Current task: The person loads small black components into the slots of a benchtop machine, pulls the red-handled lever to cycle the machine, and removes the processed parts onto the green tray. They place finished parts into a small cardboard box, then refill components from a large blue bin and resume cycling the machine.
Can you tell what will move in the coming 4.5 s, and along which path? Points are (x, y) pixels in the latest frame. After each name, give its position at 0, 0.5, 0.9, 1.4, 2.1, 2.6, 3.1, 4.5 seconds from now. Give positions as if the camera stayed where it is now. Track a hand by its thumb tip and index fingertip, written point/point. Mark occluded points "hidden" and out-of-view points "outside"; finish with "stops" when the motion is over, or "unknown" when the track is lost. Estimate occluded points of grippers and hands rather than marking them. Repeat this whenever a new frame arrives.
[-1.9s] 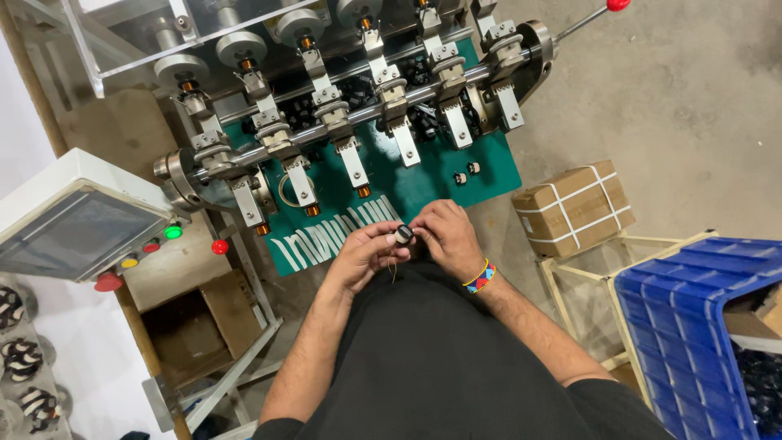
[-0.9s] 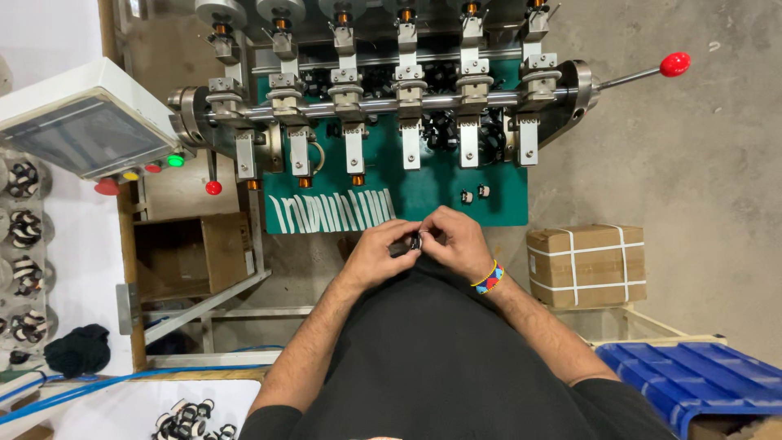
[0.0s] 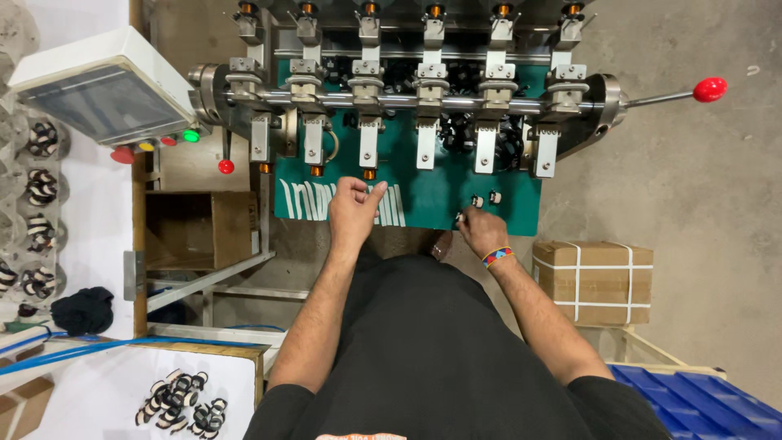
small wound coil bobbin: (461, 219) (459, 197) stops
small wound coil bobbin: (369, 174) (369, 174) (359, 195) hidden hidden (408, 196) (363, 202) (359, 196)
left hand: (386, 188)/(368, 187) (385, 195)/(386, 198) (350, 218)/(354, 204) (362, 245)/(369, 226) (420, 246)/(434, 226) (410, 206)/(409, 185) (371, 218)/(370, 195) (361, 210)/(359, 192)
right hand: (456, 222)/(463, 212) (411, 199)/(413, 192) (373, 191)/(368, 208) (406, 232)/(405, 250) (431, 218)/(435, 245) (433, 216)/(426, 232) (390, 222)/(389, 224) (397, 220)/(399, 207)

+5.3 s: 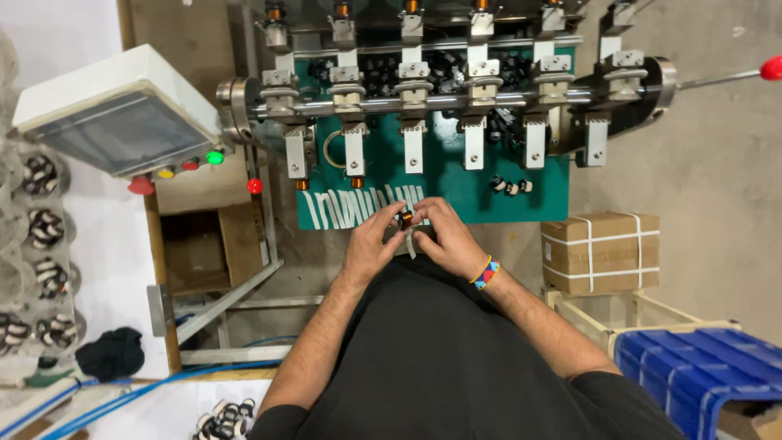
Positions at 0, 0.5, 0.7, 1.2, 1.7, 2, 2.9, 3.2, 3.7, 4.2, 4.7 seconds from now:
small wound coil bobbin: (406, 216) (409, 216) (419, 225) (440, 218) (462, 230) (473, 233) (465, 171) stops
small wound coil bobbin: (357, 182) (357, 182) (357, 182) (357, 182) (357, 182) (357, 182) (357, 182) (363, 203) (407, 233) (452, 239) (410, 206)
white tape strip: (411, 242) (421, 233) (417, 225) (442, 218) hidden hidden hidden hidden hidden hidden hidden
left hand: (405, 233)/(402, 203) (412, 230)/(415, 208) (410, 228)/(420, 215) (436, 234)/(443, 213) (468, 238)/(466, 217) (475, 228)/(475, 232) (357, 189)/(360, 193) (358, 215)/(356, 205) (397, 243)/(409, 218) (441, 244)/(446, 224) (411, 217)/(401, 198)
right hand: (418, 234)/(420, 220) (424, 248)/(424, 246) (435, 237)/(435, 234) (456, 216)/(447, 208) (481, 227)/(479, 220) (485, 244)/(480, 226) (380, 198)/(378, 182) (372, 194)/(367, 212) (417, 215)/(416, 245) (464, 221)/(461, 225) (428, 228)/(425, 228)

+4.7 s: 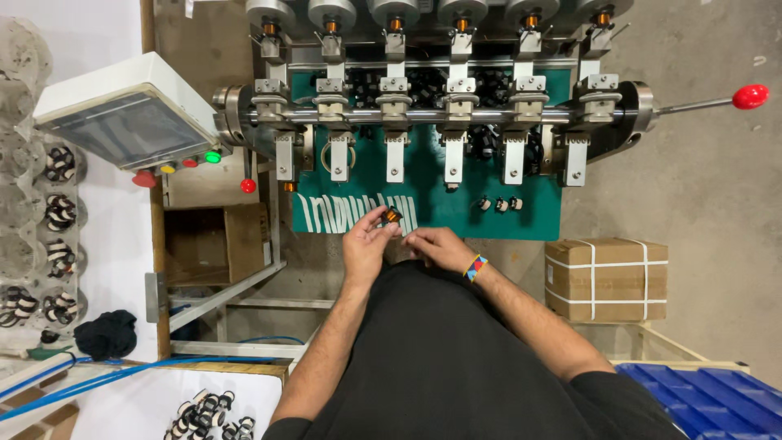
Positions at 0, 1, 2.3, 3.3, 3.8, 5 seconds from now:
small wound coil bobbin: (392, 216) (389, 225) (450, 237) (492, 196) stops
small wound coil bobbin: (290, 186) (290, 186) (290, 186) (290, 186) (298, 220) (423, 215)
white tape strip: (413, 214) (386, 257) (453, 238) hidden hidden hidden
left hand: (394, 227)/(386, 208) (377, 242)/(384, 218) (446, 244)/(444, 207) (285, 192)/(288, 192) (291, 236)/(292, 209) (420, 227)/(420, 205)
right hand: (411, 239)/(409, 239) (387, 231)/(391, 214) (456, 248)/(451, 230) (366, 213)/(367, 199) (322, 210)/(320, 235) (423, 240)/(421, 246)

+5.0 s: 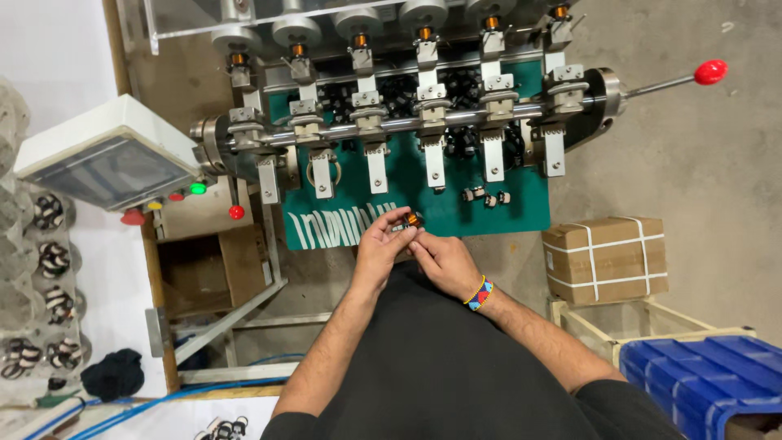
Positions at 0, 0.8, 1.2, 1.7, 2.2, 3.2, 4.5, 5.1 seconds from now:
small wound coil bobbin: (468, 196) (468, 196) (468, 196) (468, 196) (468, 196) (468, 196) (442, 197) (440, 200)
small wound coil bobbin: (411, 220) (334, 246) (359, 242) (376, 238) (418, 245) (471, 224) hidden hidden
white tape strip: (392, 214) (392, 214) (382, 272) (391, 242) (420, 243) hidden hidden hidden
left hand: (410, 232)/(408, 210) (346, 254)/(341, 234) (362, 256)/(365, 236) (372, 240)/(381, 227) (412, 255)/(416, 228) (446, 236)/(429, 217) (349, 295)/(339, 289) (353, 296)/(345, 294)
right hand: (413, 245)/(413, 251) (384, 221)/(387, 220) (371, 246)/(373, 229) (397, 255)/(396, 252) (426, 238)/(419, 229) (461, 228)/(466, 213) (443, 209)/(442, 184) (440, 207)/(442, 181)

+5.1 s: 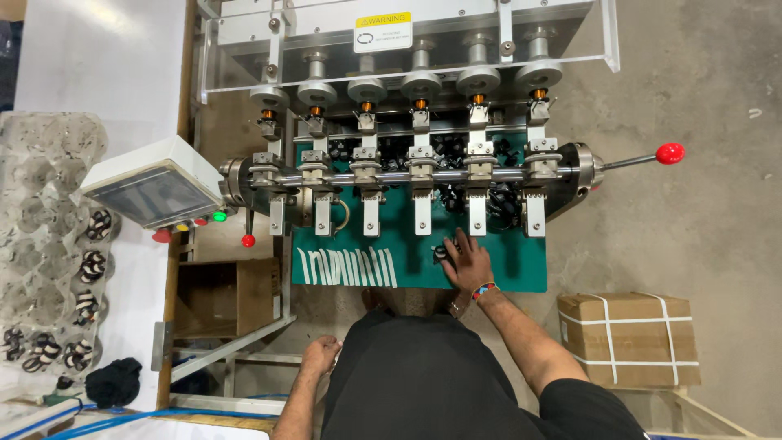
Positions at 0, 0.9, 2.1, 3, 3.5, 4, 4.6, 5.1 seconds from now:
small wound coil bobbin: (440, 253) (451, 251) (286, 371) hidden hidden hidden hidden hidden
left hand: (346, 337)/(340, 336) (353, 352)/(345, 352) (319, 388)/(316, 384) (300, 405)/(303, 398) (384, 318)/(382, 292) (457, 233)/(440, 190) (453, 228)/(443, 196) (452, 244)/(449, 219)
right hand: (438, 259)/(441, 235) (450, 258)/(451, 241) (286, 387)/(277, 376) (266, 399)/(253, 389) (457, 378)/(466, 371) (518, 342)/(516, 340) (518, 353)/(523, 347) (524, 355)/(531, 350)

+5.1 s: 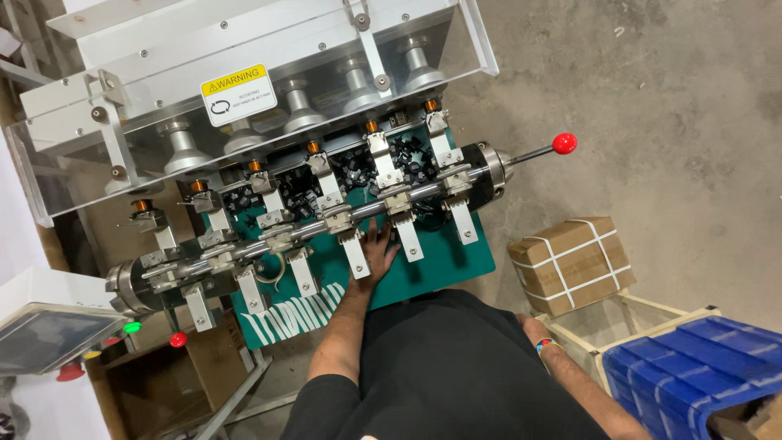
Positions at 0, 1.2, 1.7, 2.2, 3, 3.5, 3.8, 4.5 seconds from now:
handful of black bobbins: hidden (357, 304) (373, 322) (391, 302) (412, 313) (408, 310) (395, 307) (368, 308)
small black bobbin: hidden hidden (385, 299) (470, 249) stops
small black bobbin: hidden hidden hidden hidden (428, 293) (426, 290) (423, 270) (419, 255)
left hand: (400, 243)/(390, 219) (351, 282)/(364, 271) (380, 288)/(397, 303) (397, 289)/(401, 275) (415, 288)/(416, 282) (412, 283)/(414, 283) (397, 283)/(400, 273) (380, 304)/(366, 280)
right hand: (499, 320)/(504, 312) (386, 245)/(378, 232) (392, 303)/(392, 289) (474, 251)/(467, 244) (430, 293)/(432, 280) (428, 294)/(425, 276) (423, 274)/(418, 264) (383, 289)/(376, 280)

